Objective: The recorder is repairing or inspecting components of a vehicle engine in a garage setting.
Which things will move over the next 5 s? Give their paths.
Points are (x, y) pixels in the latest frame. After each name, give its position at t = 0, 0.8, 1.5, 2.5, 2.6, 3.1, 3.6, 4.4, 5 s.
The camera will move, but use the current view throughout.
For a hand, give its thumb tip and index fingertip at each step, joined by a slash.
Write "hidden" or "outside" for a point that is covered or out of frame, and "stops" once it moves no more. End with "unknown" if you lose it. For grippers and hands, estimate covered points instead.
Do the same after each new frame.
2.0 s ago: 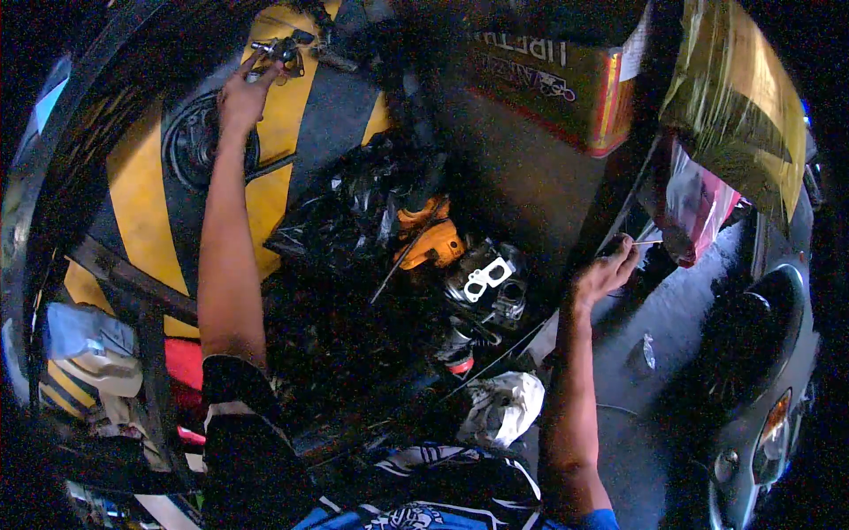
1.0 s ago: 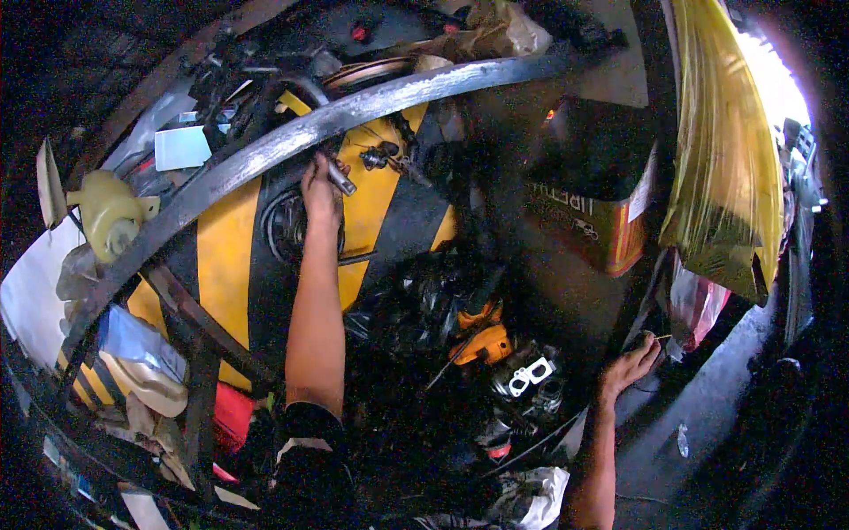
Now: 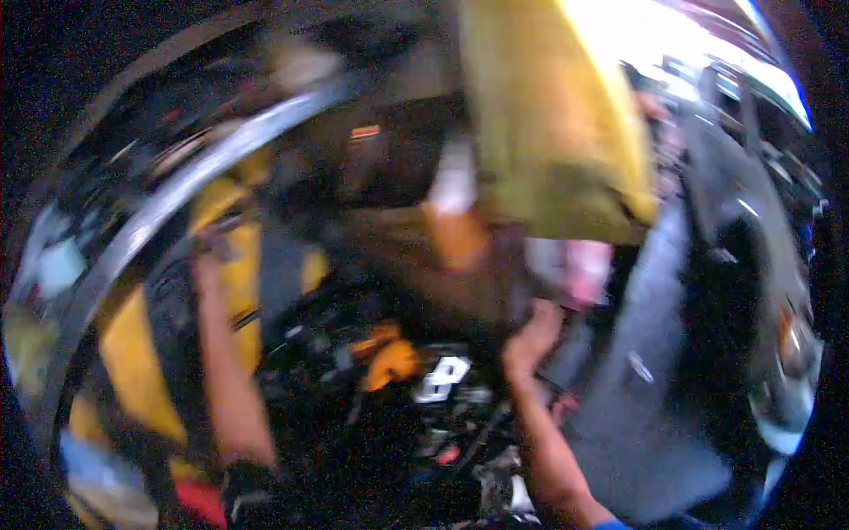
thin wooden stick: hidden (569, 268) hidden (560, 437) (536, 453) (495, 477) stops
small grey metal engine part: (216, 244) hidden hidden (234, 241) stops
left hand: (241, 225)/(247, 218) (376, 236)/(383, 228) (247, 286)/(248, 274) (520, 451)/(524, 434) (519, 451)/(521, 435) (471, 470)/(472, 463) (461, 473)/(462, 466) (460, 475)/(463, 471) (463, 475)/(465, 472)
right hand: (536, 315)/(537, 303) (509, 308)/(525, 292) (542, 312)/(540, 314) (562, 470)/(550, 474) (549, 482)/(542, 490) (528, 492)/(524, 497) stops

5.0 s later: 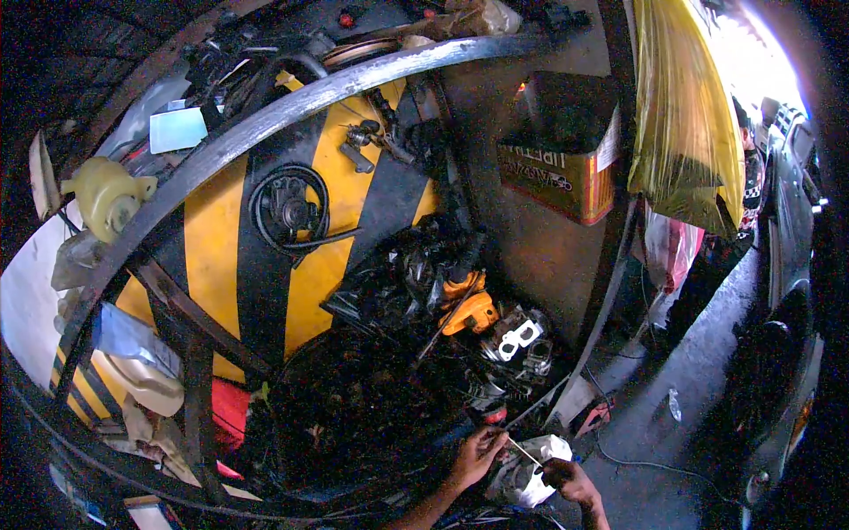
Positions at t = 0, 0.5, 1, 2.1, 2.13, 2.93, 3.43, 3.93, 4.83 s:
thin wooden stick: (525, 453) (525, 453) (525, 452) (534, 446) (534, 446) (542, 450) (528, 450) (528, 451) (531, 459)
left hand: (504, 436)/(505, 435) (503, 436)/(504, 435) (505, 435)/(504, 435) (507, 436)/(508, 432) (507, 437)/(507, 432) (495, 443)/(493, 439) (495, 442)/(494, 442) (495, 441)/(493, 448) (503, 450)/(504, 439)
right hand: (547, 471)/(542, 475) (546, 472)/(542, 476) (547, 469)/(543, 474) (562, 461)/(560, 471) (562, 462)/(560, 470) (573, 451)/(569, 456) (567, 455)/(564, 462) (563, 459)/(557, 464) (561, 467)/(554, 472)

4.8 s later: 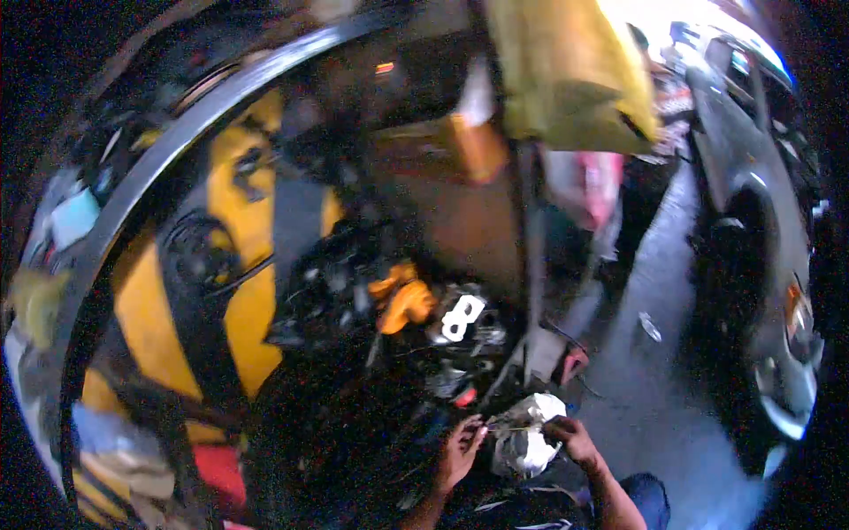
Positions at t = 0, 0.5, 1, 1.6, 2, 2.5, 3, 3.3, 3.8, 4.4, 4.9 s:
thin wooden stick: (515, 428) (525, 420) (557, 423) (605, 453) (589, 400) (587, 420) (592, 424) (592, 424) (589, 422) (597, 427) (637, 409)
left hand: (482, 429)/(480, 418) (493, 430)/(486, 433) (535, 405)/(529, 407) (557, 406)/(552, 410) (384, 322)/(375, 307) (261, 213)/(272, 211) (248, 187)/(273, 176) (251, 188)/(274, 174) (253, 200)/(273, 188) (570, 433)/(571, 422) (606, 408)/(601, 410)
right hand: (548, 426)/(544, 433) (555, 421)/(548, 419) (585, 436)/(572, 441) (621, 471)/(612, 473) (621, 419)/(614, 425) (618, 436)/(609, 442) (626, 443)/(613, 445) (623, 443)/(611, 445) (614, 444)/(609, 440) (624, 426)/(617, 430) (676, 408)/(664, 414)

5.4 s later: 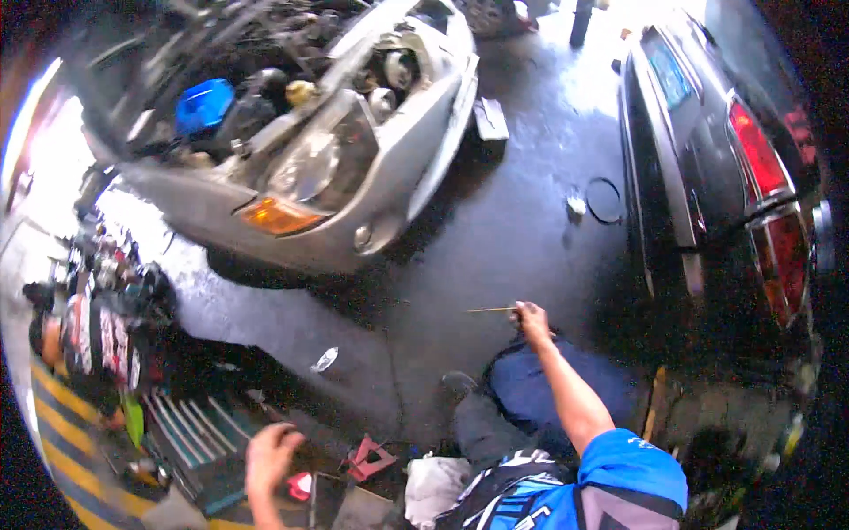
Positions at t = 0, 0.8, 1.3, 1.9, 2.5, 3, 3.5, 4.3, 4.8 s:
thin wooden stick: (491, 310) (561, 243) (570, 181) (575, 111) (588, 69) (599, 42) (610, 26) (655, 42) (657, 30)
left hand: (302, 436)/(293, 428) (386, 493)/(392, 496) (420, 317)/(423, 328) (496, 154)/(492, 162) (503, 87)/(499, 95) (542, 44)/(536, 50) (582, 30)/(577, 34) (632, 42)/(628, 43) (630, 35)/(628, 36)
right hand: (518, 307)/(514, 316) (580, 244)/(579, 251) (550, 170)/(550, 174) (590, 108)/(589, 116) (599, 68)/(600, 75) (610, 41)/(610, 46) (619, 26)/(620, 30) (663, 43)/(661, 45) (665, 31)/(665, 33)

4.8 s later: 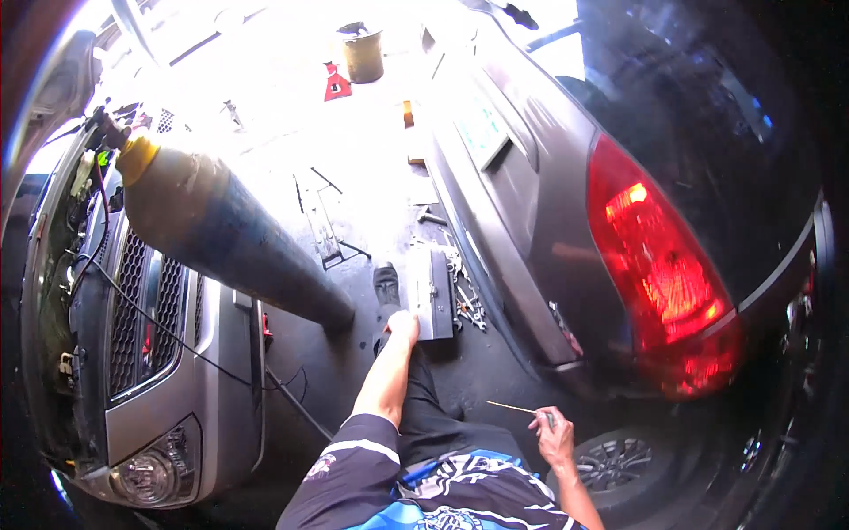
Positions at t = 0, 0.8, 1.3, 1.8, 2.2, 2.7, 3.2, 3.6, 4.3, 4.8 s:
thin wooden stick: (511, 407) (390, 145) (369, 57) (352, 25) (277, 35) (243, 58) (198, 75) (164, 90) hidden hidden
left hand: (414, 324)/(412, 324) (381, 221)/(376, 229) (289, 164)/(289, 176) (296, 157)/(297, 171) (287, 176)/(295, 180) (313, 148)/(321, 155) (328, 121)/(348, 124) (301, 96)/(312, 97) (295, 165)/(302, 174) (275, 160)/(279, 166)
right hand: (542, 413)/(539, 415) (411, 134)/(411, 143) (393, 50)/(390, 55) (365, 22)/(364, 24) (288, 26)/(287, 30) (247, 46)/(247, 52) (184, 65)/(181, 75) (153, 82)/(151, 92) (130, 113)/(125, 122) (129, 115)/(125, 123)

